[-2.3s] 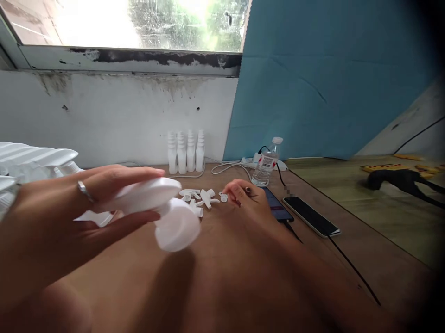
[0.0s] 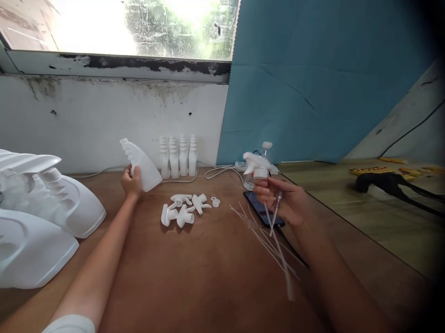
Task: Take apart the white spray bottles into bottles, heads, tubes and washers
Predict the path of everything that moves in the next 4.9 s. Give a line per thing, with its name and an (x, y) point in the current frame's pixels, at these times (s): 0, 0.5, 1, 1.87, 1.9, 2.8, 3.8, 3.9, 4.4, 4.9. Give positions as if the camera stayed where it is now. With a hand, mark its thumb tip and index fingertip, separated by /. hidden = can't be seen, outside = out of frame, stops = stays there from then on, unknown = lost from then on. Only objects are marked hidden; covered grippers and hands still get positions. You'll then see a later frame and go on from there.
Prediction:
small screwdriver: (277, 205) (262, 220) (260, 214) (258, 197) (258, 200) (225, 235) (215, 250) (217, 249) (216, 246) (211, 234)
white plastic bottle: (144, 169) (149, 159) (153, 158) stops
white spray head: (259, 166) (238, 191) (240, 189) (244, 181) (242, 183) (183, 236) (182, 236) (182, 236) (180, 237) (179, 237)
thin translucent tube: (280, 248) (279, 261) (256, 242) (262, 242) (256, 242) hidden (240, 231) stops
left hand: (137, 167)/(134, 165) (153, 163)/(143, 158) (157, 164)/(146, 157) (189, 239)/(191, 230) (190, 239)/(192, 227) (184, 216)/(185, 229) (185, 217)/(182, 225) (186, 217)/(182, 225) (186, 217)/(182, 228) (186, 217)/(182, 229)
right hand: (264, 177)/(268, 179) (244, 187)/(252, 197) (244, 189)/(247, 193) (250, 190)/(249, 178) (246, 193)/(245, 180) (235, 231)/(216, 234) (210, 248)/(209, 252) (211, 247)/(210, 252) (210, 242)/(209, 247) (211, 227)/(215, 234)

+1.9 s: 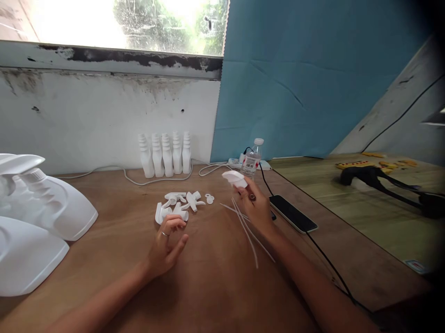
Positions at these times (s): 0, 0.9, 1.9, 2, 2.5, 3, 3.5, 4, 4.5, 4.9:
small screwdriver: (250, 195) (219, 231) (209, 246) (211, 245) (210, 241) (205, 231) (204, 230) (212, 210) (229, 244) (255, 274)
white spray head: (235, 179) (178, 234) stops
thin translucent tube: (249, 236) hidden (233, 226) stops
small white washer: hidden (180, 229) (180, 229) (180, 230) (177, 231) (175, 231) (176, 230) (188, 226) (243, 284) (243, 284)
left hand: (184, 236)/(186, 225) (179, 214)/(180, 226) (180, 215)/(177, 223) (180, 215)/(177, 223) (180, 214)/(176, 226) (181, 214)/(177, 227) (181, 213)/(177, 227) (181, 215)/(178, 225) stops
right hand: (239, 189)/(238, 177) (228, 226)/(210, 230) (204, 244)/(203, 248) (205, 243)/(204, 247) (204, 239)/(203, 243) (205, 224)/(209, 230) (205, 223)/(203, 228) (220, 205)/(211, 208) (216, 215)/(230, 243) (277, 264)/(266, 261)

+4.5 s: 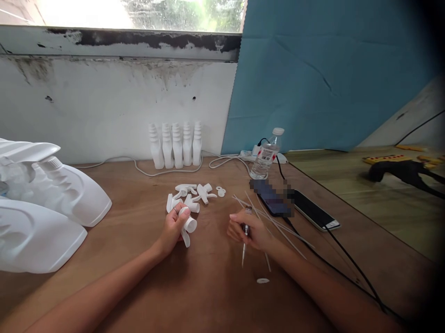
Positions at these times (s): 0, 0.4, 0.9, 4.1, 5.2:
small screwdriver: (245, 239) (274, 271) (327, 329) (154, 207) (163, 199)
small white washer: (263, 280) (263, 280) (288, 303) (219, 198) (219, 198)
white plastic bottle: hidden hidden hidden (136, 210) (144, 199)
white spray head: hidden hidden hidden (113, 169) (126, 157)
white spray bottle with trigger head: hidden hidden hidden (112, 238) (125, 199)
left hand: (190, 208)/(186, 217) (192, 209)/(188, 218) (192, 209)/(188, 218) (94, 246)/(70, 229) unknown
right hand: (232, 208)/(246, 238) (299, 263)/(286, 258) (331, 315)/outside (126, 257)/(143, 200) (130, 231)/(156, 191)

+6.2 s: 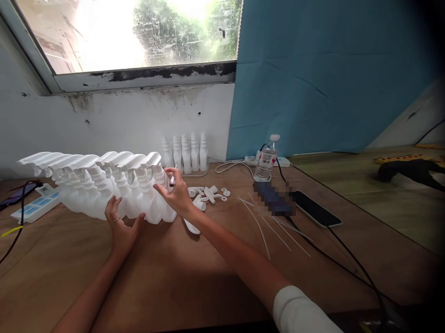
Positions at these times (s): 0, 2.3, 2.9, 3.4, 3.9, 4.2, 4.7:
small screwdriver: (171, 181) hidden (444, 102) (337, 112) (299, 128) (283, 134) (264, 142)
white plastic bottle: (164, 199) (155, 153) (158, 155) stops
white spray head: (154, 161) hidden outside (363, 82) (221, 140) (201, 144) (195, 153)
thin translucent tube: hidden hidden (315, 147) (301, 167) (255, 189) (261, 194) (250, 190)
left hand: (145, 213)/(122, 197) (163, 166)/(152, 163) unknown

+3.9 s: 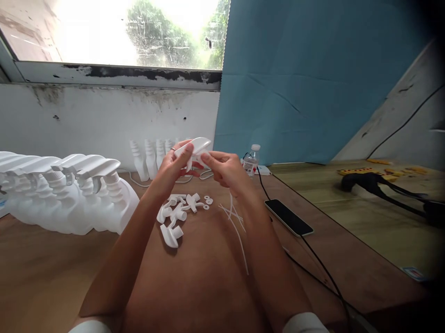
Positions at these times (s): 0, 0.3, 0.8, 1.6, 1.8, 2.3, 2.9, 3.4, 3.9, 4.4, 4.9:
small screwdriver: (274, 141) (260, 146) (243, 153) (202, 164) (193, 169) (200, 162) (215, 162) (210, 168) (217, 168) (221, 164) (194, 161)
white spray head: (194, 150) (176, 152) (168, 161) (178, 173) (177, 173) (170, 173) (190, 175) (194, 181) (188, 217) (190, 222) (190, 222)
small white washer: hidden hidden hidden (178, 170) (175, 168) (168, 169) (200, 196) stops
white spray bottle with trigger head: (122, 203) (122, 203) (122, 203) (122, 203) (122, 203) (122, 203) (122, 203) (122, 203) (122, 203) (124, 204) (152, 216)
left hand: (193, 145)/(200, 145) (188, 155)/(185, 149) (173, 151)/(174, 151) (182, 157)/(179, 163) (177, 157)/(172, 163) (181, 159)/(175, 168) (201, 172)/(193, 175) (199, 178)/(197, 175) (192, 213)/(198, 207) (104, 163)/(89, 151) (146, 157)/(149, 148)
right hand: (201, 152)/(200, 161) (199, 165)/(200, 172) (222, 156)/(234, 153) (192, 161)/(192, 167) (182, 165)/(183, 173) (189, 156)/(195, 165) (206, 165)/(210, 171) (203, 172)/(204, 172) (208, 169)/(209, 174) (211, 166)/(212, 171) (177, 181)/(181, 167)

